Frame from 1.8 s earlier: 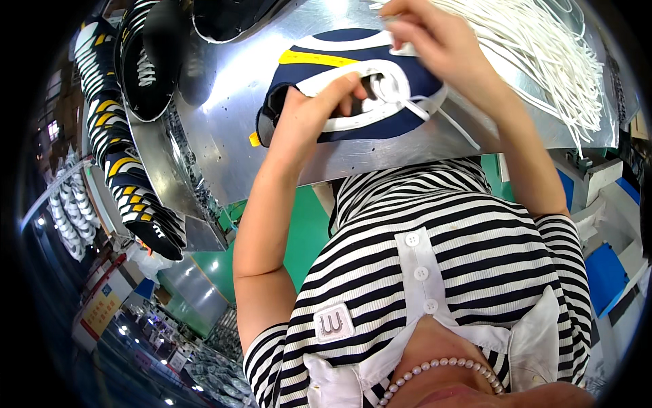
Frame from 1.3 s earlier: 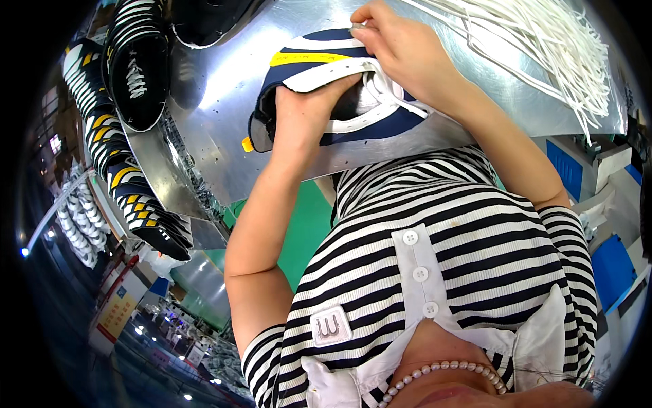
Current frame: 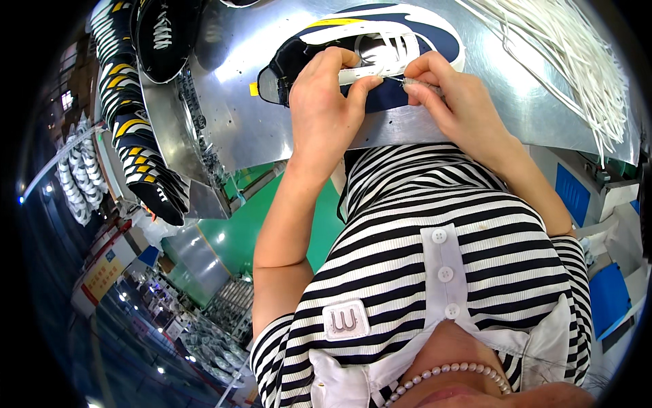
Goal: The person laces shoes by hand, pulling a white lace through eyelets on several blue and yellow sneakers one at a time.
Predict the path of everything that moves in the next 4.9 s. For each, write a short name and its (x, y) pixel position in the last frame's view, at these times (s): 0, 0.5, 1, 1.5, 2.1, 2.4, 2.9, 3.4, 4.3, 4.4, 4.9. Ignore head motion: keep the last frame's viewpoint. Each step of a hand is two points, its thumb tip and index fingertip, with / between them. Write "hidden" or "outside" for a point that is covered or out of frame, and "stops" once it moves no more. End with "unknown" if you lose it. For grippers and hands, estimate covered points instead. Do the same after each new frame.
navy and yellow sneaker upper: (365, 56) (361, 59) (367, 65) (367, 85) (363, 81) (364, 69) (369, 68) (330, 23) (366, 43) stops
white shoelace: (389, 55) (382, 55) (394, 94) (393, 76) (392, 83) (392, 76) (393, 65) (363, 21) (400, 31) (397, 29) (393, 30)
lacing hook tool with wrapped handle: (420, 85) (393, 74) (399, 71) (405, 36) (415, 67) (427, 61) (444, 51) (453, 161) (427, 9) (423, 3) (441, 70)
left hand: (375, 79)/(353, 64) (384, 91)/(369, 81) (383, 103)/(378, 102) (386, 89)/(331, 44) (372, 71)/(343, 48) (371, 76)/(351, 46) (343, 57)/(328, 33) (358, 44)/(339, 41) (385, 59)/(376, 47) (391, 65)/(380, 49) (396, 60)/(373, 54)
right hand: (411, 87)/(415, 78) (388, 82)/(393, 78) (391, 83)/(381, 73) (376, 51)/(368, 47) (401, 72)/(405, 61) (377, 67)/(381, 51) (431, 60)/(440, 42) (446, 168)/(445, 156) (403, 14)/(398, 7) (400, 14)/(397, 8) (425, 71)/(428, 67)

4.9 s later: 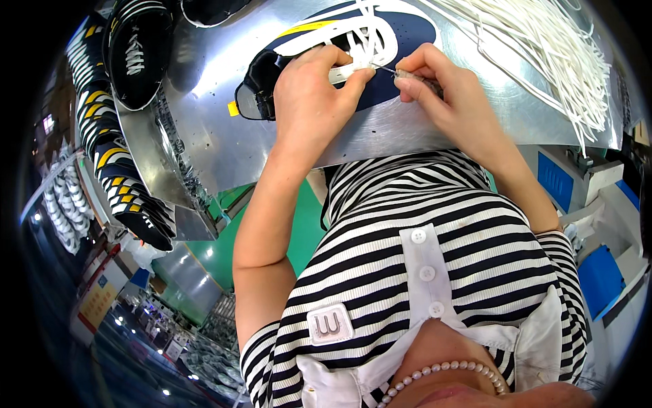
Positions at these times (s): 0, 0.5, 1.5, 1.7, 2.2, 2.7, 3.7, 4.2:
navy and yellow sneaker upper: (338, 58) (336, 62) (337, 83) (337, 86) (329, 89) (330, 88) (339, 81) (337, 76)
white shoelace: (365, 41) (371, 55) (369, 78) (368, 83) (371, 86) (365, 83) (351, 76) (359, 72)
lacing hook tool with wrapped handle: (416, 80) hidden hidden (391, 34) (378, 35) (398, 64) (390, 81) (415, 111)
left hand: (370, 73)/(346, 68) (374, 88)/(360, 79) (374, 106)/(359, 81) (354, 76)/(316, 49) (367, 70)/(321, 49) (356, 71)/(323, 51) (354, 80)/(333, 41) (333, 62)/(312, 35)
right hand: (399, 82)/(402, 77) (378, 76)/(386, 76) unknown

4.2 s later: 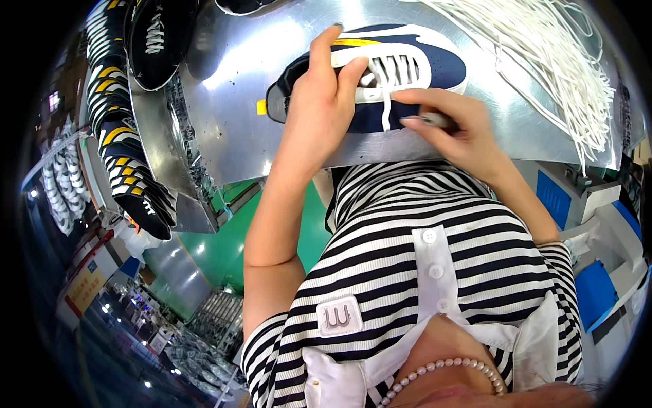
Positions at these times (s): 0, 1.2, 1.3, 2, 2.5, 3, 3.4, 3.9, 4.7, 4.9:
navy and yellow sneaker upper: (367, 79) (354, 84) (354, 84) (363, 87) (362, 108) (290, 101) (153, 58) (162, 46) stops
white shoelace: (389, 78) (372, 75) (378, 83) (387, 89) (390, 100) (332, 59) (149, 62) (154, 47) stops
lacing hook tool with wrapped handle: (434, 120) (398, 78) (404, 93) (413, 63) (418, 44) (367, 23) outside outside (440, 40) (458, 32)
navy and yellow sneaker upper: hidden hidden hidden hidden hidden outside outside outside (313, 73) (313, 73)
white shoelace: hidden hidden hidden hidden hidden hidden hidden (425, 12) (414, 104) (412, 103)
left hand: (362, 65)/(343, 38) (376, 103)/(358, 88) (376, 101)/(356, 87) (380, 116)/(374, 99) (363, 145)/(353, 122) (234, 145)/(248, 107) (176, 24)/(166, 23) outside/(218, 2) (404, 71)/(394, 30) (396, 61)/(371, 19)
right hand: (411, 114)/(405, 99) (369, 83)/(371, 82) (390, 99)/(394, 91) (403, 105)/(408, 105) (407, 52)/(410, 35) (358, 28)/(355, 20) outside outside (407, 47)/(399, 10) (413, 41)/(411, 8)

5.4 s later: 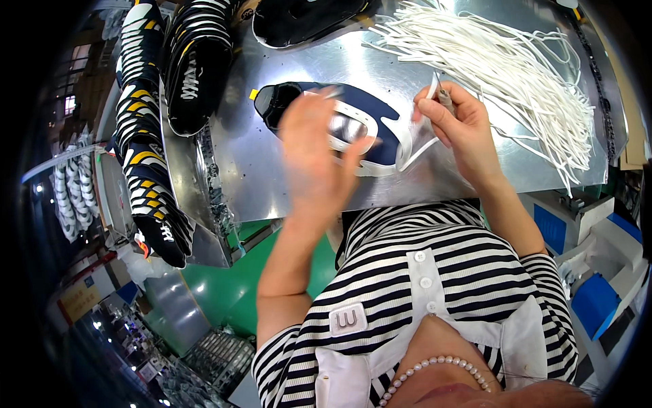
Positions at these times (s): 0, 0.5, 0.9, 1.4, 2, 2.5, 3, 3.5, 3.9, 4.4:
lacing hook tool with wrapped handle: (444, 99) (420, 101) (411, 122) (403, 123) (407, 118) (437, 88) (412, 106) (426, 139) (478, 184) (400, 72)
navy and yellow sneaker upper: (336, 126) (341, 141) (349, 128) (342, 134) (339, 136) (349, 126) (337, 100) (303, 86) (342, 109) (358, 127)
white shoelace: (416, 143) (400, 155) (393, 160) (391, 163) (394, 165) (396, 150) (385, 130) (369, 99) (422, 142) (387, 110)
left hand: (374, 137)/(343, 96) (352, 118)/(371, 129) (365, 113)/(385, 115) (369, 117)/(369, 111) (382, 123)/(380, 116) (345, 106)/(360, 114) (359, 131)/(357, 119) (318, 114)/(310, 101) (347, 132)/(341, 116) (388, 126)/(374, 121)
right hand: (416, 107)/(410, 101) (397, 105)/(393, 98) (387, 126)/(394, 108) (397, 127)/(399, 117) (401, 119)/(404, 115) (412, 100)/(418, 72) (393, 103)/(391, 109) (402, 157)/(409, 152) (459, 195)/(460, 193) (383, 79)/(398, 81)

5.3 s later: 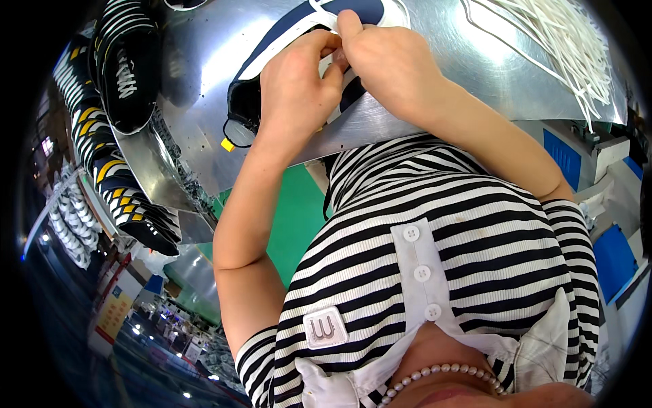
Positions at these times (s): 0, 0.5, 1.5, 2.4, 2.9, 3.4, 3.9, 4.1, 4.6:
lacing hook tool with wrapped handle: hidden hidden outside (418, 7) (391, 6) (393, 27) (373, 12) (366, 7) outside
navy and yellow sneaker upper: (311, 61) (291, 40) (296, 30) (320, 33) (323, 54) (325, 51) (334, 46) (327, 44) (328, 46)
white shoelace: (324, 14) (369, 42) (355, 78) (382, 37) (382, 52) (382, 62) (384, 64) (372, 58) (386, 60)
left hand: (340, 60)/(337, 47) (320, 73)/(325, 55) (288, 31)/(283, 28) (349, 10)/(341, 4) (329, 15)/(346, 44) (343, 37)/(339, 40) (351, 39)/(358, 47) (351, 36)/(360, 50) (356, 39)/(350, 28)
right hand: (357, 54)/(358, 41) outside (370, 9)/outside (380, 9)/(369, 2) (362, 21)/(366, 2) (379, 31)/(379, 18) (380, 41)/(384, 33) (375, 36)/(373, 27) outside

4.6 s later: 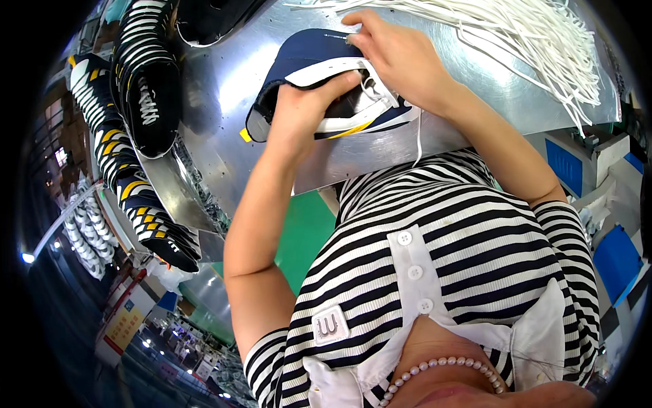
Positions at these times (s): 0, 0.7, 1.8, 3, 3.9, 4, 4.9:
lacing hook tool with wrapped handle: (346, 38) hidden hidden (362, 63) hidden hidden (437, 63)
navy and yellow sneaker upper: (331, 87) (330, 88) (337, 88) (330, 103) (326, 98) (330, 98) (340, 79)
white shoelace: (381, 96) (369, 78) (352, 81) (361, 98) (352, 108) (360, 110) (369, 74)
left hand: (354, 80)/(349, 68) (354, 109)/(339, 101) (362, 107)/(349, 98) (341, 89)/(316, 74) (334, 102)/(326, 81) (338, 100)/(330, 79) (370, 109)/(349, 84)
right hand: (356, 41)/(349, 22) (384, 41)/(376, 22) (374, 104)/(375, 82) (339, 76)/(332, 63) (353, 89)/(341, 64) (352, 86)/(337, 60) (410, 85)/(407, 75)

